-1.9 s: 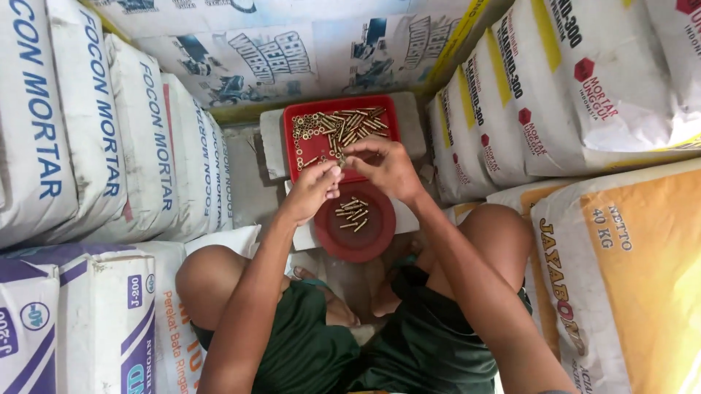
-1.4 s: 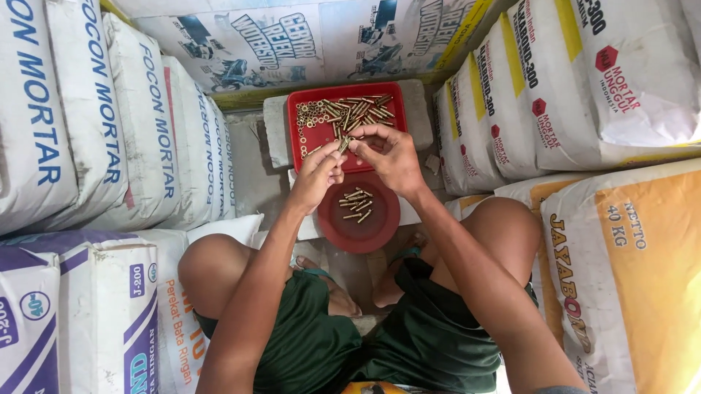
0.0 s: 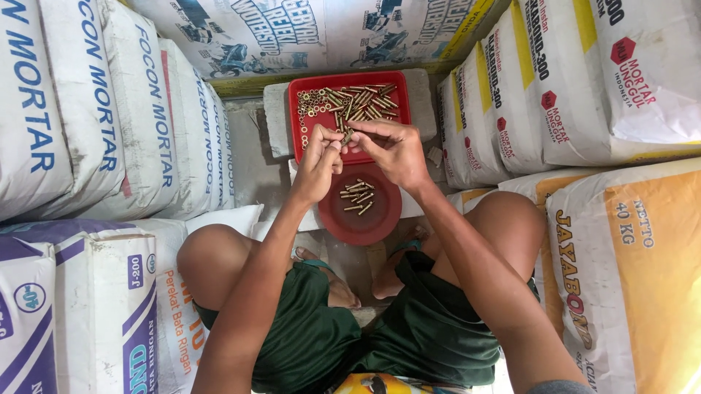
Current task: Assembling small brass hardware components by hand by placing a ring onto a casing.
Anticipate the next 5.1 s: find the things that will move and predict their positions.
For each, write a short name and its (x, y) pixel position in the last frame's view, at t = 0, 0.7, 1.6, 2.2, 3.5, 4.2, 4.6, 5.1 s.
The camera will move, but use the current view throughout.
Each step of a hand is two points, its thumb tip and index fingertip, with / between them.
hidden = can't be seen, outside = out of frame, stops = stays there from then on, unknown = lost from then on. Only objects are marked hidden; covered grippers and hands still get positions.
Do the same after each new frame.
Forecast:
brass anchor casing: (345, 139) (339, 151) (346, 141) (350, 144) (339, 149) (354, 152) (345, 147) (337, 150)
left hand: (336, 144)/(341, 137) (308, 131)/(327, 119) (348, 148)/(339, 117) (352, 152)/(340, 110) (323, 140)/(325, 107) (350, 159)/(339, 110) (341, 149)/(321, 100) (331, 149)/(317, 106)
right hand: (357, 136)/(353, 125) (343, 141)/(340, 131) (357, 143)/(351, 131) (362, 141)/(358, 134) (351, 147)/(348, 133) (364, 154)/(358, 140) (353, 142)/(352, 128) (346, 144)/(344, 125)

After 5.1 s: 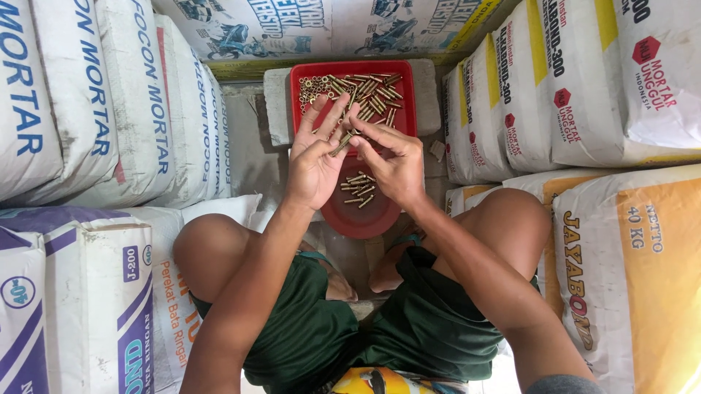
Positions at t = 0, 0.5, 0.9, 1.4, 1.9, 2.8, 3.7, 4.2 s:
brass anchor casing: (342, 143) (341, 141) (358, 129) (357, 125) (361, 126) (362, 126) (372, 135) (371, 140)
left hand: (335, 143)/(322, 96) (317, 130)/(316, 93) (352, 140)/(355, 122) (347, 134)/(351, 120) (349, 136)/(352, 122) (351, 137)/(352, 119) (358, 143)/(364, 131) (360, 146)/(367, 134)
right hand: (351, 138)/(351, 118) (352, 140)/(353, 123) (370, 126)/(374, 110) (373, 125)/(371, 104) (374, 126)/(371, 106) (376, 124)/(373, 112) (393, 132)/(388, 121) (392, 131)/(390, 135)

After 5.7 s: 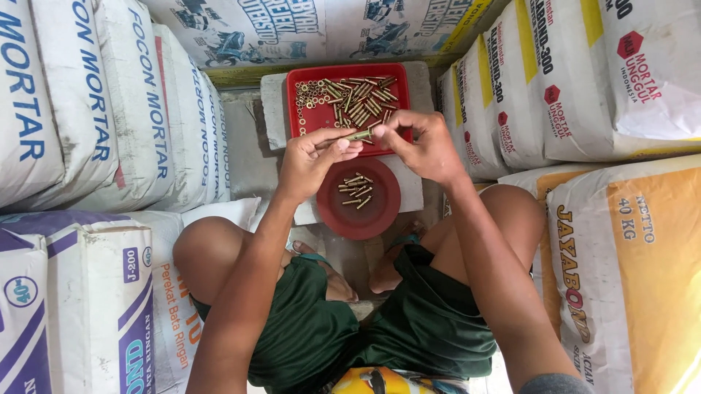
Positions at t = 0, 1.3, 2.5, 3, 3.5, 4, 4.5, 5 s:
brass anchor casing: (359, 135) (360, 137) (355, 133) (350, 143) (348, 136) stops
left hand: (345, 141)/(351, 129) (345, 142)/(351, 130) (341, 136)/(346, 121) (333, 127)/(338, 157) (332, 132)/(342, 147) (336, 143)/(342, 145) (335, 138)/(344, 136) (337, 137)/(344, 136)
right hand: (378, 130)/(381, 141) (376, 137)/(376, 130) (371, 138)/(372, 130) (367, 150)/(370, 142) (361, 140)/(363, 134) (359, 139)/(355, 125) (364, 138)/(357, 123) (362, 133)/(359, 130)

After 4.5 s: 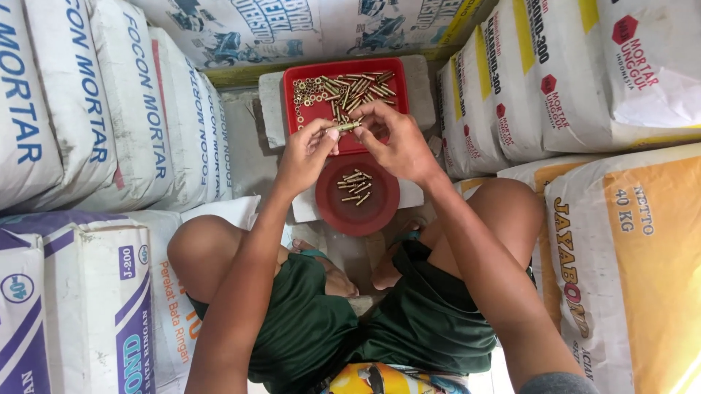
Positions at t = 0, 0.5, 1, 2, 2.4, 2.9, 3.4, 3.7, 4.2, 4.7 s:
brass anchor casing: (346, 127) (342, 126) (354, 159) (358, 161) (352, 160) stops
brass anchor casing: hidden hidden hidden hidden (375, 118) (365, 116) (322, 89) (326, 80) (317, 78) (314, 101)
thin brass bolt: hidden hidden hidden (331, 143) (323, 132) (311, 118) (307, 81) (317, 83) hidden hidden
left hand: (333, 133)/(342, 131) (335, 132)/(342, 130) (347, 164)/(350, 158) (351, 162)/(350, 152) (351, 149)/(350, 142) (317, 122)/(320, 115) (311, 82)/(313, 69) (314, 84)/(319, 77) (313, 91)/(313, 84) (314, 100)/(323, 95)
right hand: (362, 132)/(355, 117) (360, 127)/(357, 125) (369, 154)/(366, 151) (374, 135)/(374, 127) (371, 142)/(377, 140) (369, 121)/(367, 117) (330, 90)/(334, 78) (338, 78)/(341, 64) (322, 71)/(323, 53) (320, 135)/(320, 134)

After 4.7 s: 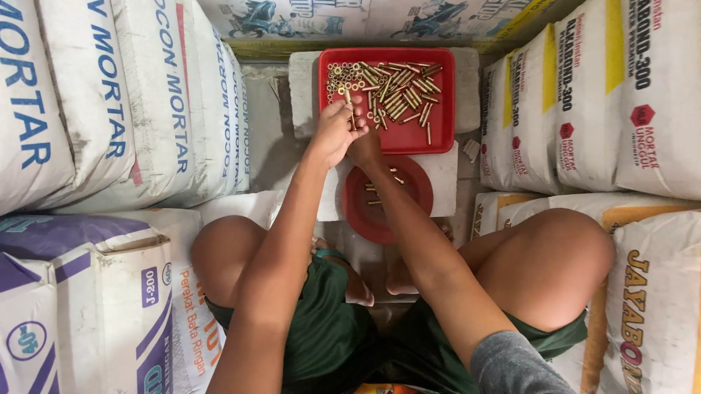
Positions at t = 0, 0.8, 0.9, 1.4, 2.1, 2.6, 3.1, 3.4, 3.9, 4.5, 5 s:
brass anchor casing: (349, 104) (349, 108) (350, 109) (348, 104) (365, 101) (388, 121) (399, 133) (398, 131) (368, 96) (377, 102) (374, 105)
brass washer ring: hidden hidden hidden (368, 122) (380, 120) (405, 114) (408, 126) (406, 123) (372, 87) (383, 93) (381, 97)
left hand: (350, 105)/(361, 98) (338, 101)/(331, 88) (337, 101)/(331, 88) (336, 98)/(324, 82) (371, 114)/(385, 104) (382, 138)/(395, 122) (389, 144)/(402, 126) (389, 143)/(402, 125) (363, 111)/(378, 100) (369, 113)/(376, 104) (367, 113)/(375, 106)
right hand: (347, 136)/(346, 135) (336, 125)/(338, 119) (338, 123)/(340, 117) (372, 128)/(376, 118) (378, 123)/(382, 117) (408, 118)/(412, 111) (412, 129)/(411, 126) (409, 132)/(412, 115) (375, 117)/(377, 113) (369, 141)/(373, 135) (357, 138)/(364, 131)

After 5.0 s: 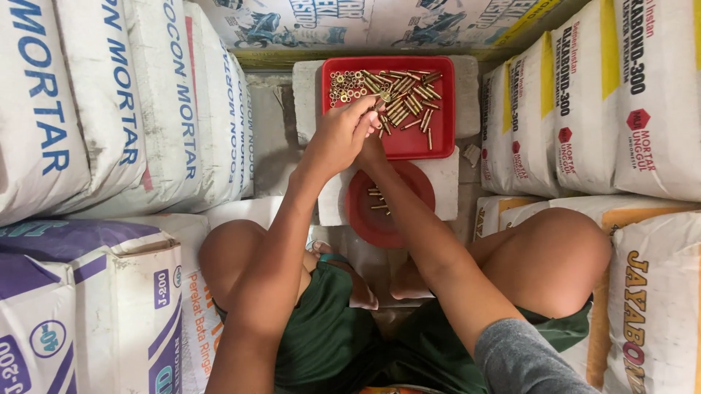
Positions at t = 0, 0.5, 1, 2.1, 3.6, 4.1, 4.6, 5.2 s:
brass anchor casing: (379, 105) (377, 98) (407, 137) (414, 142) (423, 112) (426, 115) (428, 119) (442, 131)
brass washer ring: (386, 97) (380, 94) (415, 132) (428, 144) (436, 111) (439, 115) (442, 119) (455, 131)
small brass nut: hidden (386, 112) (445, 130) (431, 143) (439, 110) (442, 115) (449, 121) (461, 130)
left hand: (372, 113)/(380, 106) (371, 107)/(380, 98) (390, 146)/(410, 139) (394, 141)/(421, 133) (401, 114)/(416, 115) (404, 115)/(420, 115) (403, 121)/(416, 110) (418, 130)/(435, 133)
right hand: (361, 138)/(367, 132) (368, 112)/(377, 109) (443, 143)/(451, 125) (431, 155)/(437, 139) (439, 120)/(441, 106) (445, 126)/(449, 107) (458, 123)/(447, 126) (468, 131)/(465, 149)

